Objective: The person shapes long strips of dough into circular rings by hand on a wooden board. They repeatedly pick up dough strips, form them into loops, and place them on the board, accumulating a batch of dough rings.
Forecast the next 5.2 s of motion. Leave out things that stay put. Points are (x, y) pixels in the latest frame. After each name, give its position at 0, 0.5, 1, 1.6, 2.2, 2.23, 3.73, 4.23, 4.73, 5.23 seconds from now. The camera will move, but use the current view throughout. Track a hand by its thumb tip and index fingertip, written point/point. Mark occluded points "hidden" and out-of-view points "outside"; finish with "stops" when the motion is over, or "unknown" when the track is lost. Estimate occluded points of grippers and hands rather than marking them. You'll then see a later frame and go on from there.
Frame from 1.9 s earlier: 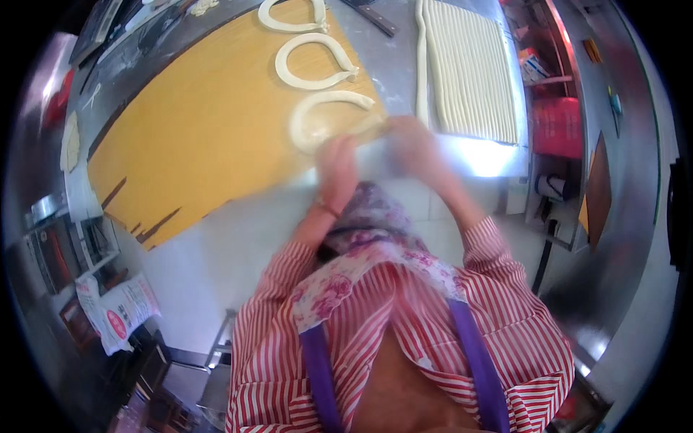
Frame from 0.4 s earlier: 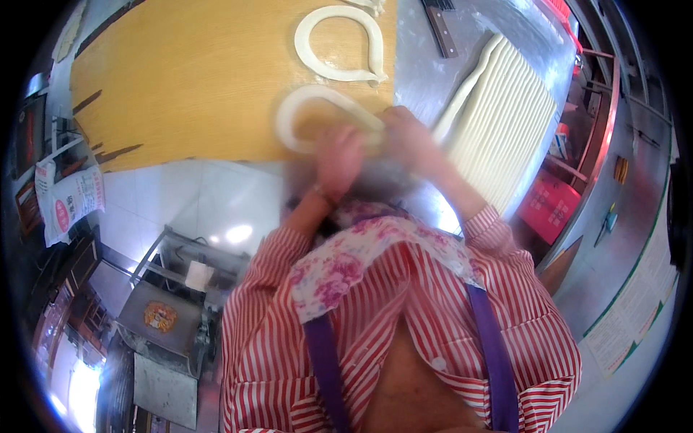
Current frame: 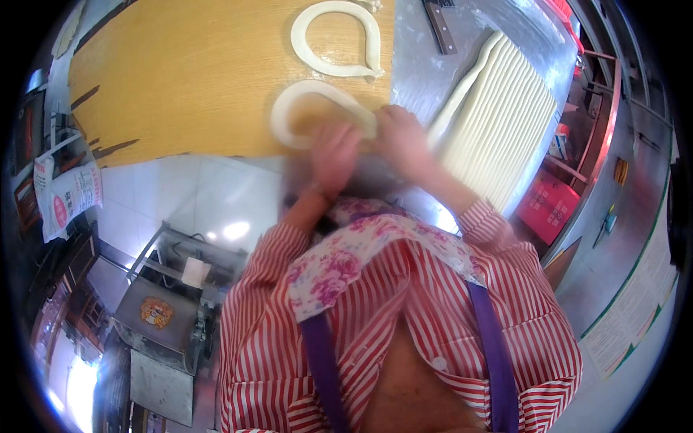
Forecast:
left hand: (354, 142)/(361, 130) (353, 152)/(363, 133) (357, 149)/(372, 128) (285, 117)/(263, 95) (296, 124)/(278, 98) (295, 123)/(279, 97) (317, 22)/(310, 13) (311, 31)/(305, 13) (278, 64)/(268, 50) (305, 94)/(302, 77)
right hand: (372, 142)/(378, 118) (374, 140)/(378, 125) (378, 137)/(380, 128) (376, 133)/(379, 126) (373, 134)/(377, 127) (373, 133)/(377, 126) (381, 80)/(387, 66) (363, 43)/(376, 37) (386, 90)/(395, 73) (378, 143)/(379, 127)

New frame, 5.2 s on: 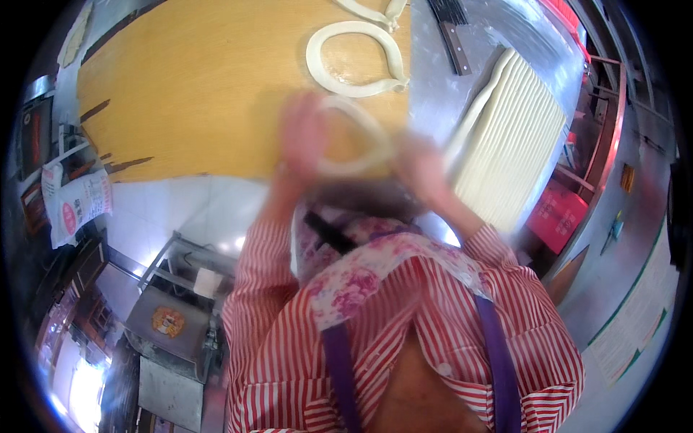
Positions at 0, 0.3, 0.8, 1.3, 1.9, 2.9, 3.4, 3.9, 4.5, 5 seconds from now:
teardrop-shaped dough ring: (349, 136) (344, 135) (343, 137) (345, 137) (337, 137) (343, 137) (343, 140) (335, 150) (365, 137) (459, 150)
long dough strip / round loop: (473, 110) (473, 110) (473, 110) (473, 110) (473, 110) (473, 110) (473, 110) (473, 110) (473, 110) (494, 131)
left hand: (323, 111)/(320, 95) (346, 133)/(344, 112) (324, 116)/(323, 100) (336, 116)/(334, 100) (350, 170)/(355, 155) (381, 164)/(395, 142) (380, 165)/(391, 145) (315, 131)/(300, 109) (329, 114)/(318, 94) (330, 131)/(325, 106)
right hand: (394, 160)/(396, 145) (381, 143)/(391, 124) (360, 117)/(366, 106) (372, 122)/(378, 105) (386, 158)/(381, 139) (396, 150)/(399, 139) (397, 153)/(396, 142) (366, 126)/(382, 104) (385, 118)/(403, 95) (498, 102)/(507, 110)

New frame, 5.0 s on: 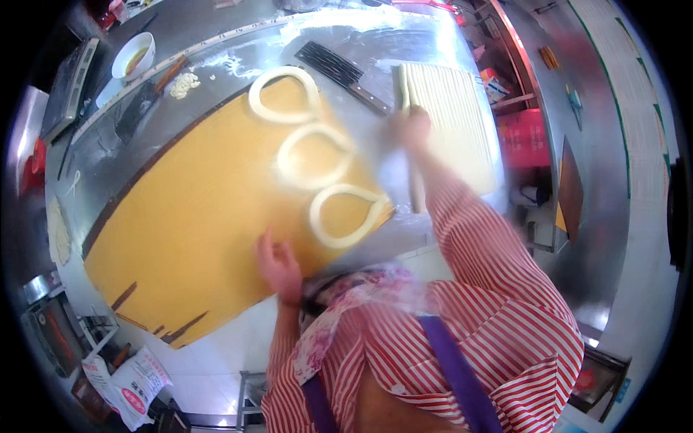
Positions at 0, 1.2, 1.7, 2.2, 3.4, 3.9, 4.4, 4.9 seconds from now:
long dough strip / round loop: (410, 141) (342, 210) (251, 151) (228, 156) (214, 163) (238, 127) (254, 124) (257, 139)
left hand: (284, 244)/(269, 229) (313, 241)/(320, 226) (211, 214)/(202, 191) (211, 223)/(197, 217) (200, 248)/(188, 245) (215, 189)/(208, 194) (228, 156)/(217, 154) (255, 188)/(261, 178)
right hand: (397, 115)/(409, 114) (391, 198)/(391, 189) (303, 152)/(305, 133) (285, 152)/(286, 138) (225, 164)/(220, 157) (300, 120)/(306, 112) (299, 126)/(310, 120) (308, 158)/(297, 154)

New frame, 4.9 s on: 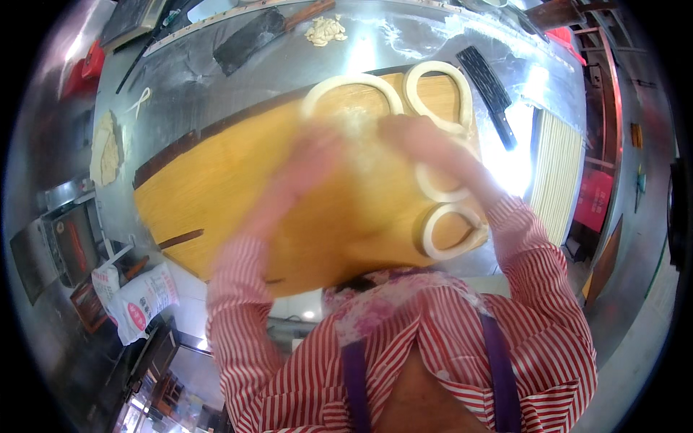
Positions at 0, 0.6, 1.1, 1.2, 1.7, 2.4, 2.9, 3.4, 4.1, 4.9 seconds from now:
left hand: (336, 155)/(345, 148) (356, 157)/(363, 145) (354, 144)/(357, 132) (352, 142)/(355, 130) (369, 151)/(365, 136) (376, 145)/(369, 135) (365, 151)/(362, 138) (356, 142)/(355, 136) (362, 139)/(357, 136) (352, 143)/(355, 127)
right hand: (398, 144)/(388, 136) (376, 84)/(378, 73) (368, 154)/(367, 130) (363, 148)/(366, 125) (388, 141)/(370, 128) (383, 137)/(365, 113) (383, 137)/(375, 128) (377, 136)/(375, 130) (373, 132)/(370, 130) (365, 142)/(366, 134)

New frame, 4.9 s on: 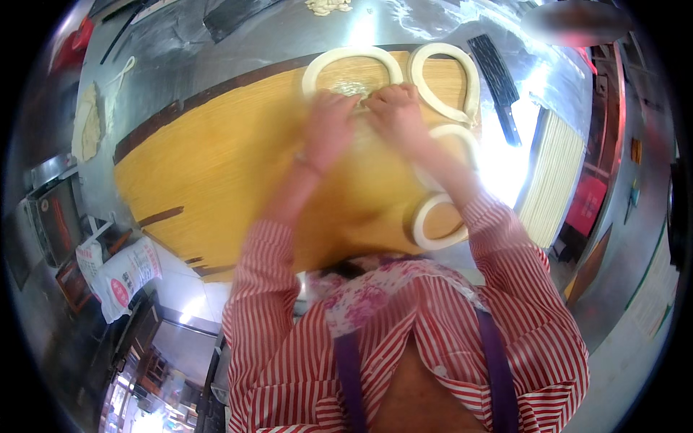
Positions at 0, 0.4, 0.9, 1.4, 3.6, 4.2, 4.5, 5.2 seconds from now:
long dough strip / round loop: (352, 82) (352, 82) (352, 83) (351, 83) (357, 86) (380, 83) (359, 100) (359, 98)
left hand: (352, 115)/(357, 98) (354, 120)/(357, 108) (357, 115)/(357, 107) (361, 115)/(358, 111) (323, 83)/(309, 63) (315, 107)/(327, 96) (345, 74)/(342, 59) (353, 73)/(353, 55)
right hand: (367, 115)/(368, 107) (378, 118)/(375, 105) (380, 112)/(378, 104) (376, 110)/(373, 107) (390, 67)/(389, 55) (427, 94)/(424, 84) (382, 77)/(384, 62) (371, 72)/(371, 60)

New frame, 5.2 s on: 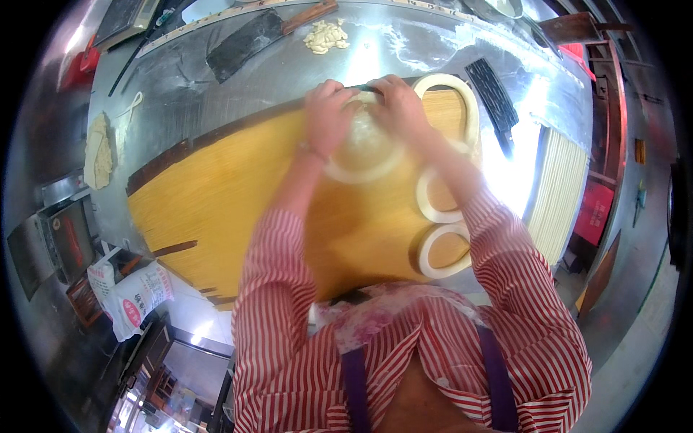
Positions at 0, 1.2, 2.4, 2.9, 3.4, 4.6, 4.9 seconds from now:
straight dough strip: hidden hidden hidden hidden (533, 195) (523, 184) (517, 179)
left hand: (356, 107)/(355, 89) (371, 164)/(370, 150) (357, 138)/(361, 128) (337, 113)/(336, 94) (406, 318)/(400, 316) outside outside
right hand: (373, 105)/(373, 93) (387, 103)/(386, 86) (382, 176)/(371, 163) (394, 115)/(395, 88) (491, 178)/(496, 163) (524, 148)/(527, 138) (514, 135)/(517, 127)

